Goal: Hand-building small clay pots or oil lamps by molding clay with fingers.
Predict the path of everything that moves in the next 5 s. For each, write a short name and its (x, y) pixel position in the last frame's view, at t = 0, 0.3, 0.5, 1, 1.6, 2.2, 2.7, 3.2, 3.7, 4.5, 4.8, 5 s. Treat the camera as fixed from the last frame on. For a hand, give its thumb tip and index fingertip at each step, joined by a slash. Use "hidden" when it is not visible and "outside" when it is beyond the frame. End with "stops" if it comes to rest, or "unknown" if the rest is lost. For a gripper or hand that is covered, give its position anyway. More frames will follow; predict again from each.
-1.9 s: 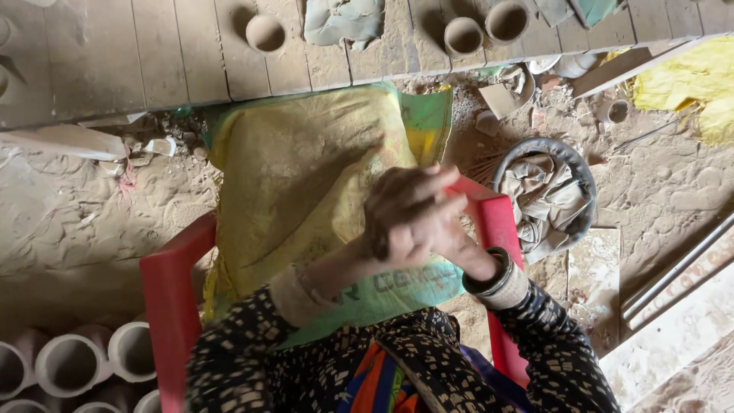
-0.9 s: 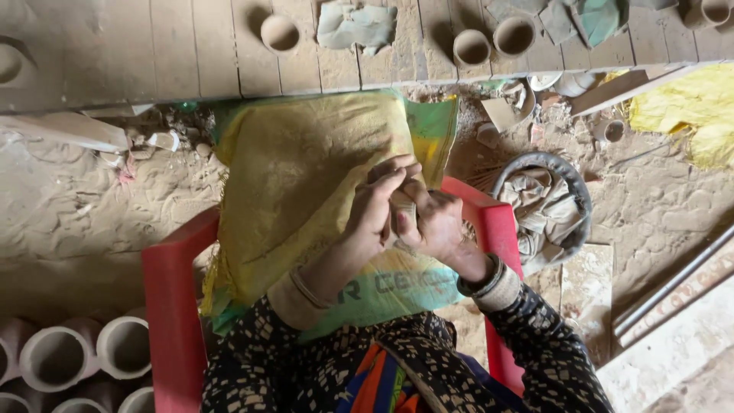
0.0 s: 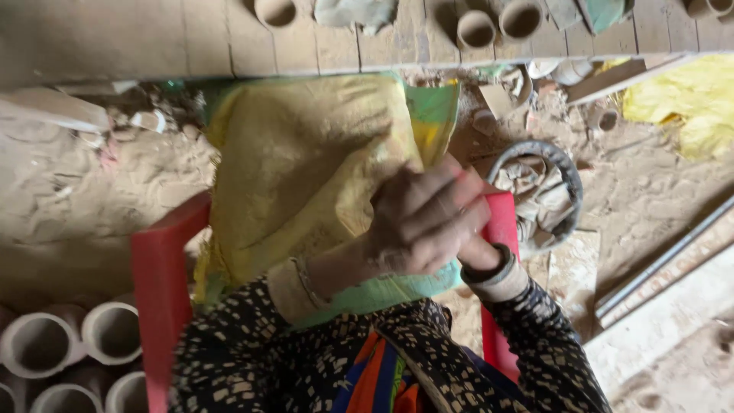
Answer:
small clay cup: (414, 205) (419, 206) (405, 206) (431, 188) (427, 185) (430, 168) (427, 189) (427, 179) (436, 194) (438, 178) (439, 186) (449, 191)
piece of brown sandpaper: (395, 173) (395, 172) (396, 171) (350, 168) (401, 186) (409, 174) (382, 175) (398, 177) (383, 169) (409, 187) (404, 178) (401, 179)
left hand: (417, 153)/(424, 137) (417, 160)/(429, 140) (407, 146)/(425, 140) (340, 155)/(346, 124) (425, 206)/(435, 196) (429, 196)/(426, 192) (417, 201)/(426, 191) (430, 203)/(432, 175) (414, 208)/(430, 196) (436, 209)/(439, 182) (458, 224)/(459, 192) (459, 227)/(462, 194)
right hand: (414, 199)/(405, 188) (408, 193)/(405, 189) (404, 206)/(399, 191) (450, 155)/(404, 181) (435, 165)/(416, 161) (442, 148)/(423, 144) (419, 178)/(424, 162) (449, 158)/(423, 159) (440, 171)/(423, 172) (447, 166)/(434, 153) (449, 171)/(431, 165) (448, 172)/(436, 164)

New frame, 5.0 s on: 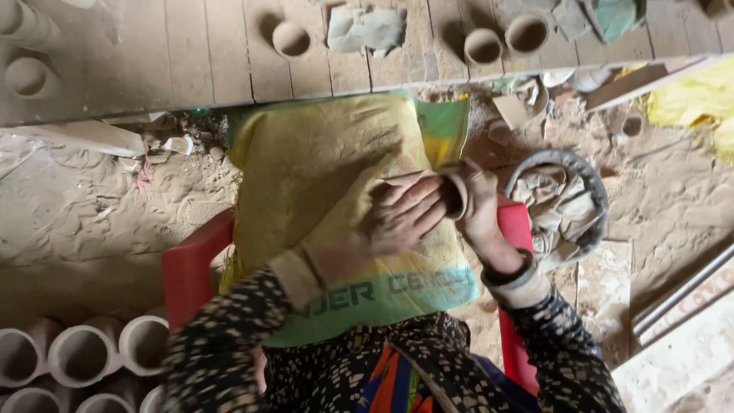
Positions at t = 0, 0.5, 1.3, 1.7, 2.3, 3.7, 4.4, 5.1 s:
small clay cup: (456, 193) (448, 180) (462, 182) hidden hidden (439, 185) (408, 203) (429, 215)
piece of brown sandpaper: (407, 182) (409, 183) (382, 138) (417, 186) (401, 194) (385, 194) (360, 181) (364, 182)
left hand: (465, 229)/(468, 196) (448, 208)/(451, 184) (399, 177)/(406, 145) (448, 219)/(458, 178) (420, 171)/(419, 144) (363, 174)/(387, 128) (366, 181)/(379, 130) (438, 206)/(436, 157)
right hand: (455, 174)/(443, 167) (453, 175)/(455, 158) (486, 150)/(436, 170) (411, 170)/(395, 156) (433, 206)/(438, 188) (482, 153)/(431, 156) (397, 236)/(411, 173) (403, 234)/(408, 189)

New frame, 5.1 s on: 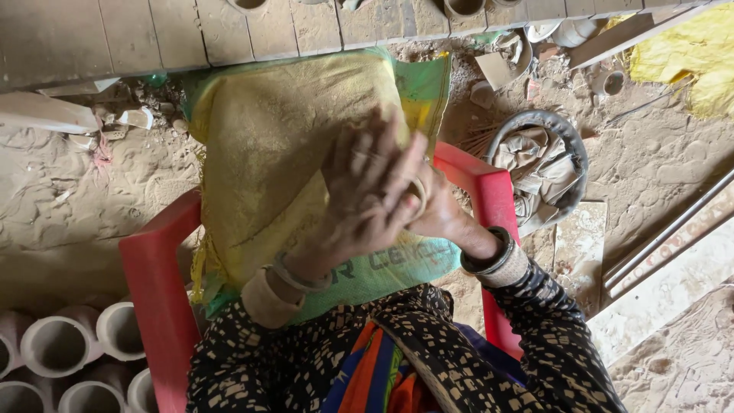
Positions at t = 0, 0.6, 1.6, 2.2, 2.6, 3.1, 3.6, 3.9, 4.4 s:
small clay cup: (415, 193) hidden (403, 194) (395, 198) (415, 182) (420, 172) (442, 158) (423, 151) (427, 146)
piece of brown sandpaper: (344, 161) hidden hidden (339, 136) (354, 182) (387, 185) (421, 182) (385, 168) (398, 172)
left hand: (424, 184)/(420, 131) (424, 157)/(431, 116) (399, 173)/(405, 125) (327, 143)/(335, 89) (403, 242)/(414, 185) (415, 205)/(425, 198) (429, 201)/(441, 175) (418, 190)/(422, 172) (416, 181)/(424, 176)
right hand: (390, 214)/(393, 167) (390, 216)/(390, 171) (394, 208)/(378, 169) (377, 223)/(385, 172) (390, 212)/(393, 159) (419, 193)/(411, 154) (453, 146)/(430, 133) (432, 134)/(413, 129) (436, 132)/(414, 130)

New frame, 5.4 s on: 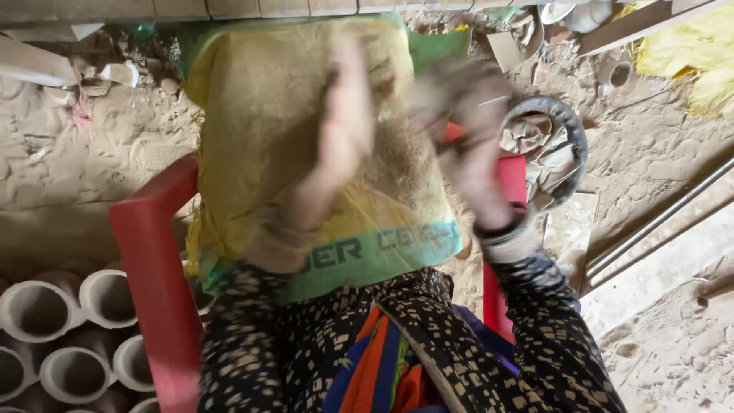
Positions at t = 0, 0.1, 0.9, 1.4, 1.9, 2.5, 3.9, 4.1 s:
small clay cup: (450, 98) (413, 116) (424, 113) (418, 118) (411, 127) (416, 149) (447, 137) (445, 142)
piece of brown sandpaper: (357, 103) (376, 121) (299, 118) (340, 132) (366, 145) (373, 160) (333, 158) (347, 162)
left hand: (353, 81)/(365, 50) (343, 81)/(361, 52) (283, 109)/(288, 66) (376, 156)/(361, 108) (403, 168)/(422, 139) (418, 183)/(429, 153) (336, 175)/(353, 134) (372, 182)/(386, 147)
right hand: (458, 111)/(470, 78) (461, 115)/(453, 87) (443, 72)/(397, 89) (433, 80)/(391, 95) (414, 111)/(399, 109) (411, 134)/(402, 124) (460, 93)/(420, 126) (458, 103)/(419, 126)

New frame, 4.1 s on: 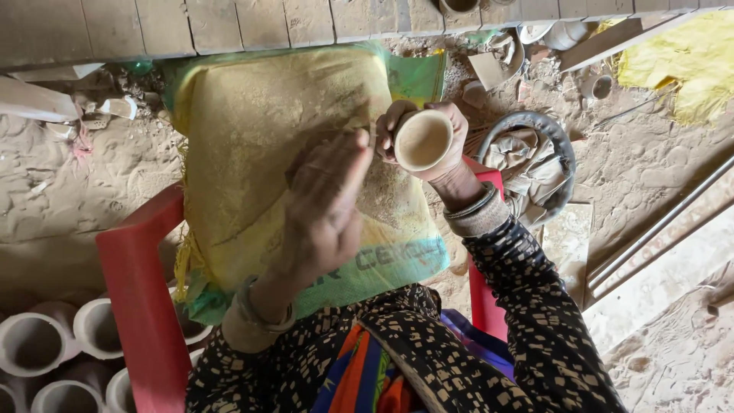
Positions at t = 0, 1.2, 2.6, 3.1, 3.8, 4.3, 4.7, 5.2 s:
small clay cup: (423, 140) (421, 115) (420, 136) (437, 121) (427, 120) (423, 112) (420, 121) (421, 130)
piece of brown sandpaper: (321, 161) (397, 135) (360, 137) (315, 109) (408, 160) (396, 134) (354, 112) (350, 116)
left hand: (348, 180)/(357, 145) (395, 161)/(399, 169) (402, 177)/(420, 148) (351, 130)/(356, 104) (423, 169)/(412, 126) (423, 145)/(388, 92) (360, 117)/(341, 63) (350, 146)/(342, 82)
right hand: (434, 102)/(396, 126) (446, 104)/(420, 91) (442, 99)/(404, 107) (464, 89)/(412, 101) (447, 106)/(407, 102) (448, 103)/(421, 105) (433, 103)/(401, 112) (437, 88)/(395, 121)

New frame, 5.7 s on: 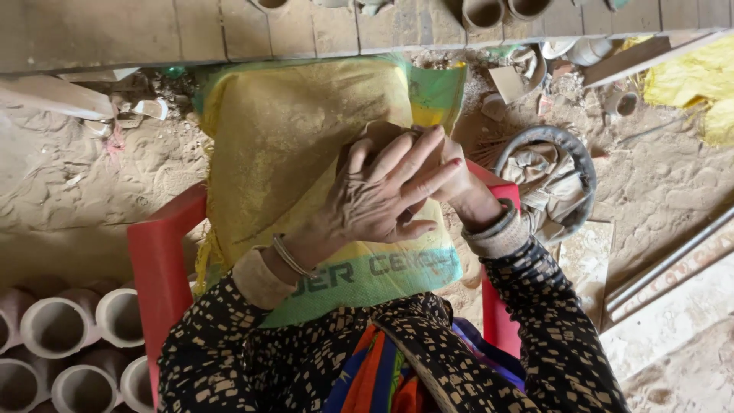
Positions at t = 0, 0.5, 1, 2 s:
small clay cup: (424, 148) (416, 157) (390, 197) (425, 114)
piece of brown sandpaper: (384, 140) (376, 126) (368, 113) (369, 160)
left hand: (434, 219)/(453, 162) (391, 145)/(379, 109) (373, 85)/(377, 53) (367, 166)/(378, 143)
right hand: (406, 170)/(390, 149) (409, 162)/(396, 153) (399, 174)/(390, 163) (437, 128)/(439, 91)

